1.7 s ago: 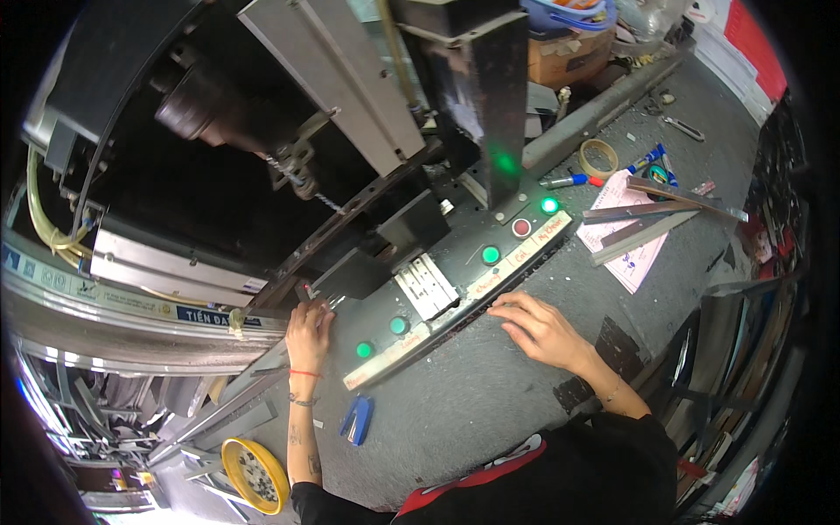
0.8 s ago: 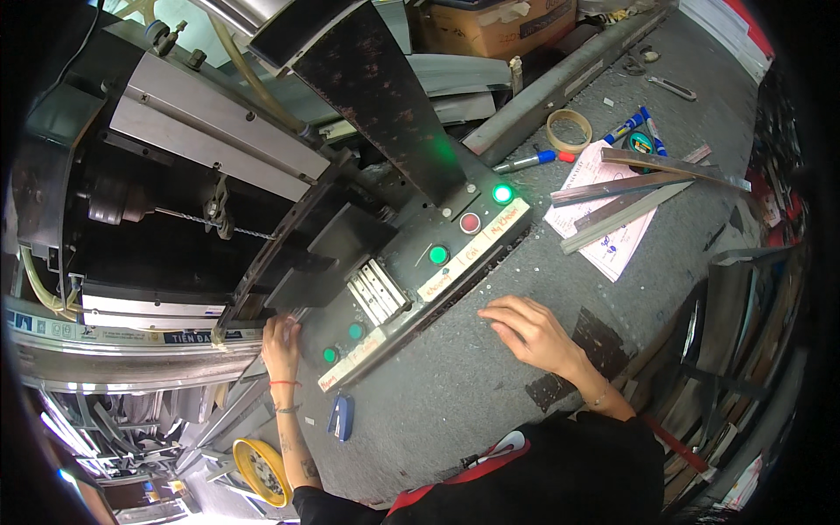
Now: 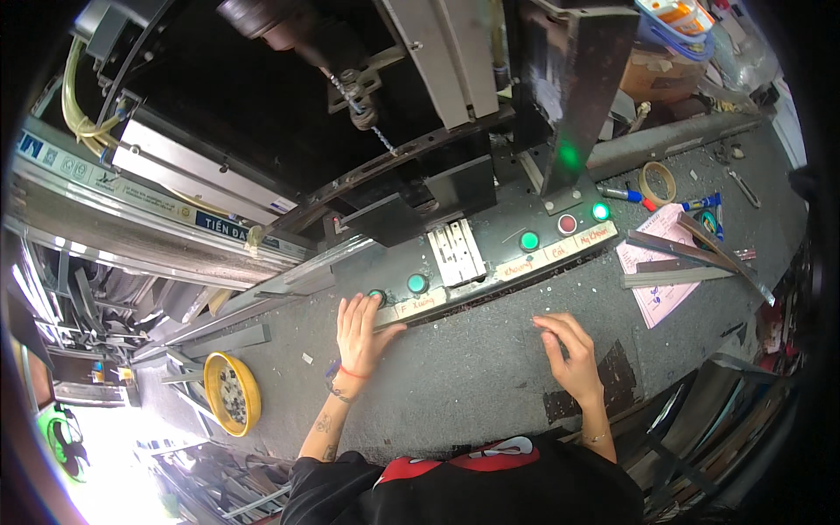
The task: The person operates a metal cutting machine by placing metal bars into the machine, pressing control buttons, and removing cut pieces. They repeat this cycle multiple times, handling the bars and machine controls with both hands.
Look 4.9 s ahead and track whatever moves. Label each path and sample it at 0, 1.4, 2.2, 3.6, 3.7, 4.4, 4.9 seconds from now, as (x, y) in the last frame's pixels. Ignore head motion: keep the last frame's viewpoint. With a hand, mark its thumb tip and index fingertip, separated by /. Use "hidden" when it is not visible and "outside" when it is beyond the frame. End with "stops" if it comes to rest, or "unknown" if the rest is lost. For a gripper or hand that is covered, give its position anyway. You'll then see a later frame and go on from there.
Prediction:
left hand: (400, 325)/(376, 296) (491, 404)/(497, 389) (494, 400)/(500, 386) (481, 394)/(494, 385) (482, 395)/(493, 385) (481, 394)/(493, 385) (413, 379)/(415, 364)
right hand: (545, 334)/(538, 321) (549, 244)/(547, 231) (551, 241)/(551, 230) (541, 241)/(545, 231) stops

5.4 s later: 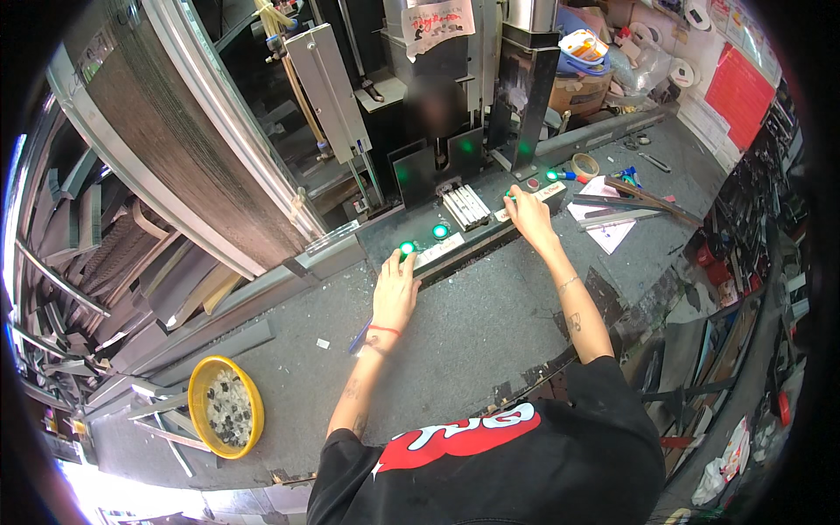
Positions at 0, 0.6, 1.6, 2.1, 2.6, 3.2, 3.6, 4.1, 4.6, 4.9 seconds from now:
short silver metal bar: hidden hidden hidden hidden hidden (551, 149) (533, 153) (533, 152) hidden hidden
short silver metal bar: (332, 236) (332, 236) (332, 236) (332, 236) (327, 246) (394, 219) (394, 208) (395, 206) hidden hidden
left hand: (416, 282)/(410, 253) (422, 277)/(415, 247) (422, 281)/(419, 246) (453, 254)/(448, 230) (325, 256)/(307, 255) (397, 233)/(388, 222) (401, 232)/(395, 218) (406, 229)/(396, 222) (426, 285)/(419, 257) (446, 272)/(446, 244)
right hand: (507, 198)/(513, 196) (508, 191)/(516, 194) (507, 268)/(505, 262) (501, 271)/(498, 264) (515, 269)/(512, 258) (561, 152)/(559, 142) (560, 144)/(556, 142) (563, 141)/(559, 139) (595, 174)/(591, 167) (552, 199)/(546, 192)

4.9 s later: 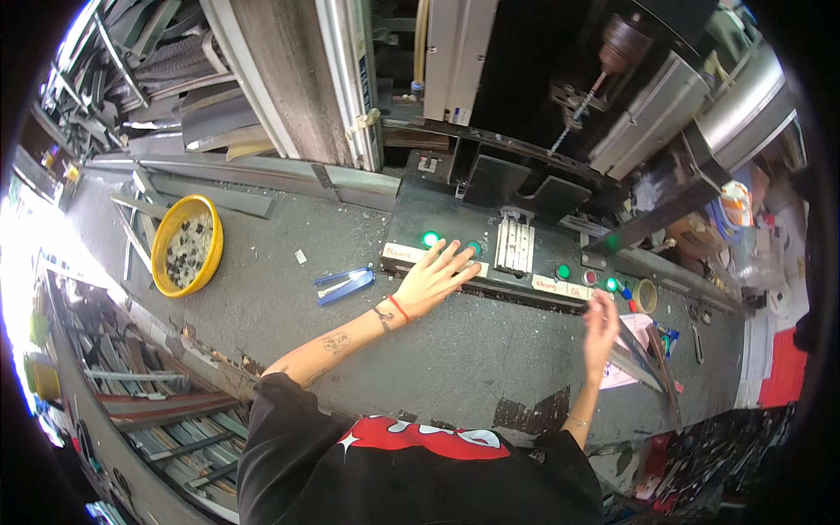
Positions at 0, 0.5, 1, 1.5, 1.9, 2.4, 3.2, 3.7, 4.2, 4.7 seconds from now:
left hand: (453, 282)/(473, 260) (467, 319)/(477, 301) (464, 337)/(470, 329) stops
right hand: (594, 303)/(596, 291) (554, 279)/(564, 269) stops

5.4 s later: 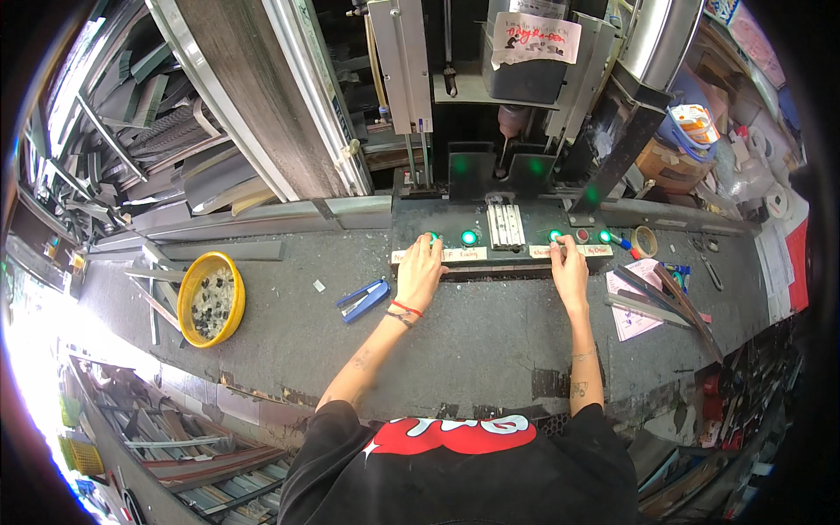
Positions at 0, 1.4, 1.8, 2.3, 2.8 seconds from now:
short silver metal bar: hidden hidden (588, 191) (626, 177) hidden
left hand: (444, 271)/(436, 242) (452, 269)/(458, 242) (477, 314)/(470, 294) (519, 332)/(514, 317) (509, 360)/(507, 342)
right hand: (554, 245)/(557, 242) (598, 246)/(599, 239) (596, 202)/(598, 200) (619, 194)/(619, 192) (702, 297)/(707, 285)

